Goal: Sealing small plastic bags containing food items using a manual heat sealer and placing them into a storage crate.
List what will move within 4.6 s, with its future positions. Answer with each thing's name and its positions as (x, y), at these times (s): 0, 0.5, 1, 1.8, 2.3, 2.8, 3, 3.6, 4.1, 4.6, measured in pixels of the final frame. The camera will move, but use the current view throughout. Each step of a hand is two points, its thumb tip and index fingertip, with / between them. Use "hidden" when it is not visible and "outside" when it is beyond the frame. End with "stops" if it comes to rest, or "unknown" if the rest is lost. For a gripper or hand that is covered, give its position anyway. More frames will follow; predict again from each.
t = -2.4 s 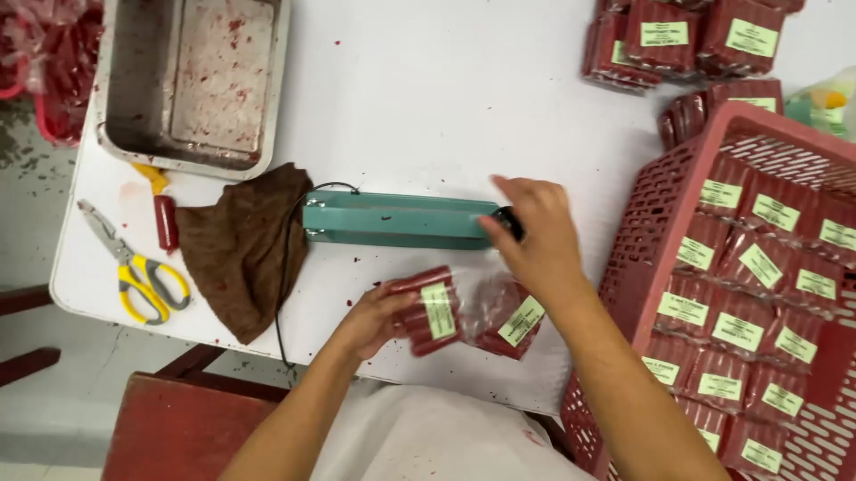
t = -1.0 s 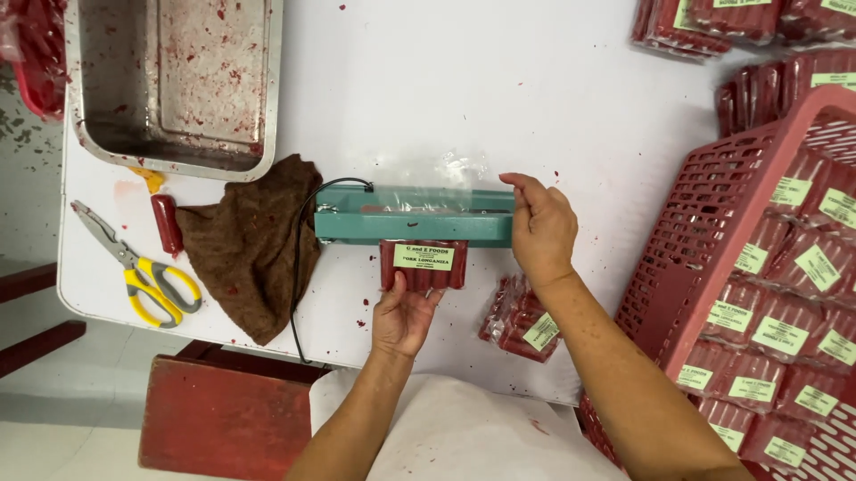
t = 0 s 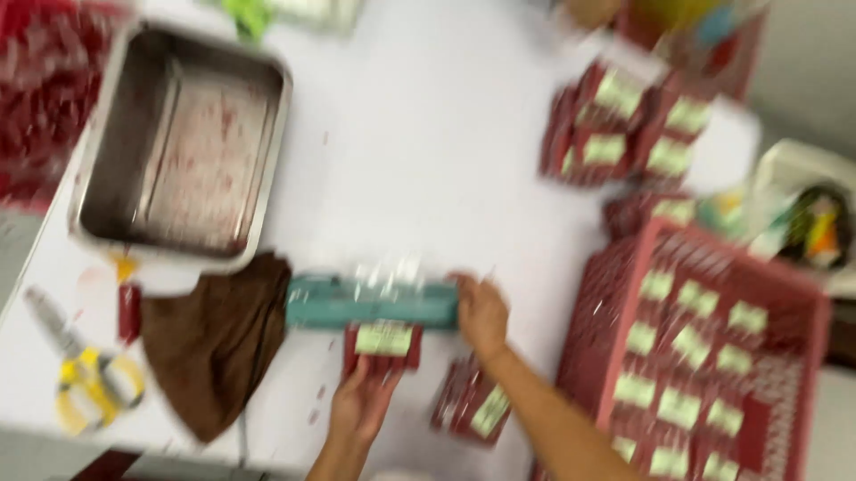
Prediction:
teal heat sealer with black knob: (381, 302) (398, 293) (412, 285) (383, 303) (380, 304) (380, 305) (381, 307) (388, 314) stops
labelled bag of red sausages: (383, 346) hidden hidden (395, 343) (394, 345) (396, 345) (396, 345) (382, 431) outside (400, 473)

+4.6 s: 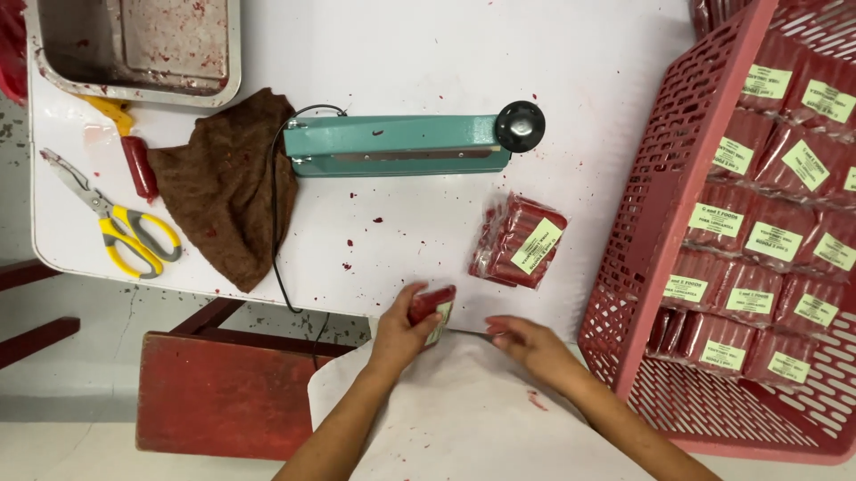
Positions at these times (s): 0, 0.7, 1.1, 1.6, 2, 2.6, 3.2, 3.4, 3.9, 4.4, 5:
labelled bag of red sausages: (433, 313) (432, 330) (421, 272) (425, 272) (439, 299) (429, 279) stops
labelled bag of red sausages: (528, 242) (528, 242) (528, 242) (528, 242) (528, 242) (519, 244) (447, 284) (437, 286) (425, 180) (421, 187) (419, 186)
left hand: (440, 316)/(426, 284) (427, 287)/(453, 281) (408, 260)/(408, 245) (413, 256)/(411, 240) (439, 280)/(427, 261) (529, 228)/(499, 218) (441, 265)/(448, 254) (440, 275)/(446, 260) (403, 191)/(404, 175) (399, 201)/(401, 187) (405, 199)/(400, 180)
right hand: (496, 343)/(486, 321) (456, 299)/(471, 288) (552, 172)/(554, 143) (451, 260)/(447, 228) (473, 315)/(470, 287) (548, 257)/(555, 232) (549, 240)/(556, 203) (586, 166)/(595, 140) (464, 102)/(464, 96) (496, 97)/(482, 90) (492, 96)/(479, 90)

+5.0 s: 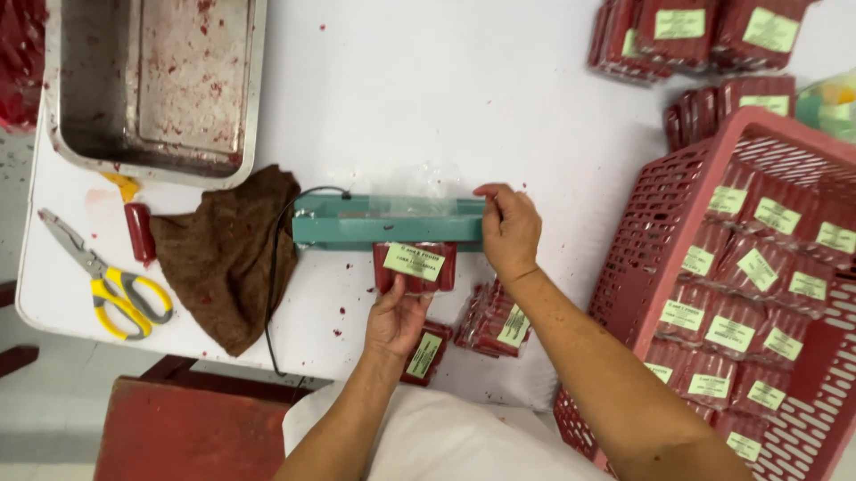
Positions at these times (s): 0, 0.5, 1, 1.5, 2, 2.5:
teal heat sealer with black knob: (397, 224) (395, 232) (396, 228) (399, 225) (400, 224) (389, 244)
labelled bag of red sausages: (415, 266) (415, 270) (420, 268) (418, 263) (421, 260) (405, 330)
left hand: (402, 278)/(397, 257) (401, 275)/(417, 263) (413, 280)/(419, 270) (414, 286)/(407, 282) (413, 281)/(406, 269) (396, 328)/(394, 303)
right hand: (490, 199)/(478, 194) (496, 210)/(479, 201) (498, 215)/(482, 203) (494, 201)/(477, 201) (498, 198)/(480, 199) (469, 242)/(483, 195)

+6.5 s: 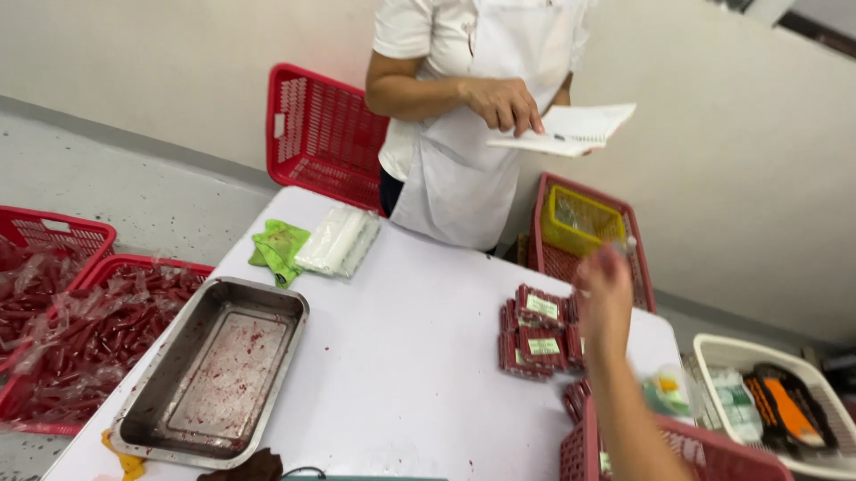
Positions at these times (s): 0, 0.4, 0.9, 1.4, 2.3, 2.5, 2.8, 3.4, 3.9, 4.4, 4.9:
teal heat sealer with black knob: (368, 478) (368, 478) (368, 478) (368, 478) (368, 478) (368, 478) (368, 478) outside outside outside outside

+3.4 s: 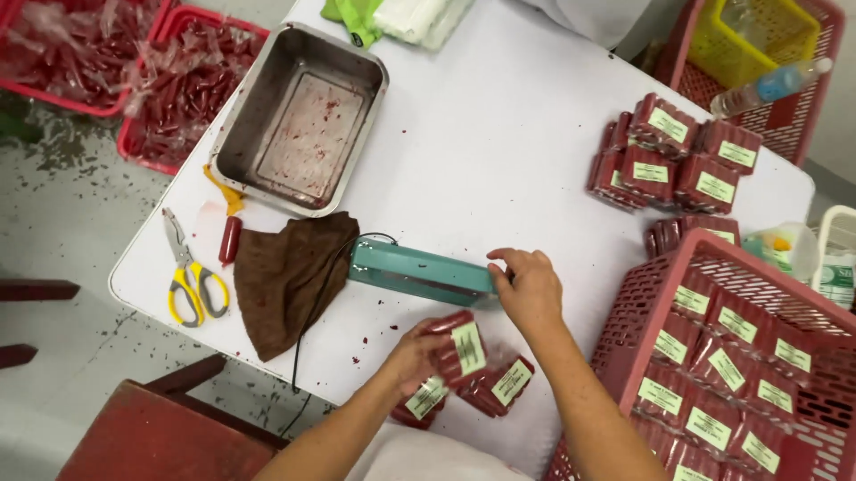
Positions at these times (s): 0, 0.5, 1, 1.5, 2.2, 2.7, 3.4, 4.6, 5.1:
labelled bag of red sausages: (457, 349) (432, 314) (434, 311) (433, 315) (434, 315) (434, 312) (433, 316) (425, 395) (421, 398)
left hand: (450, 336)/(450, 323) (414, 323)/(417, 313) (418, 317)/(424, 307) (419, 325)/(421, 313) (422, 323)/(425, 314) (422, 317)/(427, 309) (421, 335)/(421, 325) (439, 394)/(422, 358) (466, 372)/(454, 341)
right hand: (492, 268)/(490, 259) (506, 260)/(497, 257) (509, 266)/(496, 259) (509, 266)/(497, 262) (510, 266)/(496, 264) (510, 266)/(497, 264) (512, 266)/(497, 264) (508, 384)/(542, 383) (490, 376)/(525, 348)

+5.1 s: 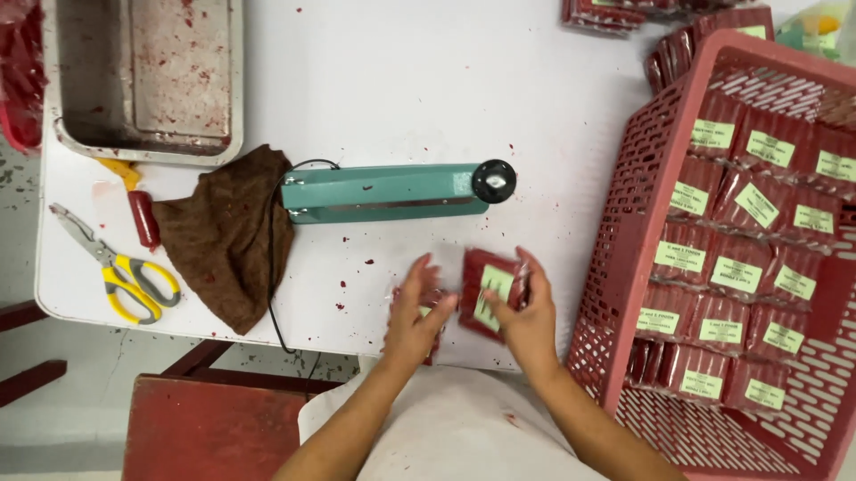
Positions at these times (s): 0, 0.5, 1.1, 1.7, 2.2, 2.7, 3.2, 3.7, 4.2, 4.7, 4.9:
labelled bag of red sausages: (491, 294) (426, 312) (418, 232) (404, 236) (404, 238) (404, 237) (406, 236) (401, 229) (379, 342) (414, 336) (415, 327)
left hand: (452, 294)/(433, 261) (408, 275)/(430, 275) (398, 240)/(398, 229) (388, 259)/(384, 242) (391, 257)/(385, 239) (389, 255)/(385, 239) (394, 256)/(394, 244) (392, 246)/(394, 240) (368, 332)/(365, 306) (417, 320)/(405, 304) (417, 316)/(391, 300)
right hand: (479, 291)/(514, 248) (493, 279)/(497, 266) (452, 163)/(446, 147) (478, 151)/(465, 142) (476, 153)/(462, 150) (477, 154)/(463, 152) (479, 152)/(463, 150) (467, 148)/(459, 146) (391, 361)/(393, 299) (453, 378)/(447, 352) (465, 343)/(475, 317)

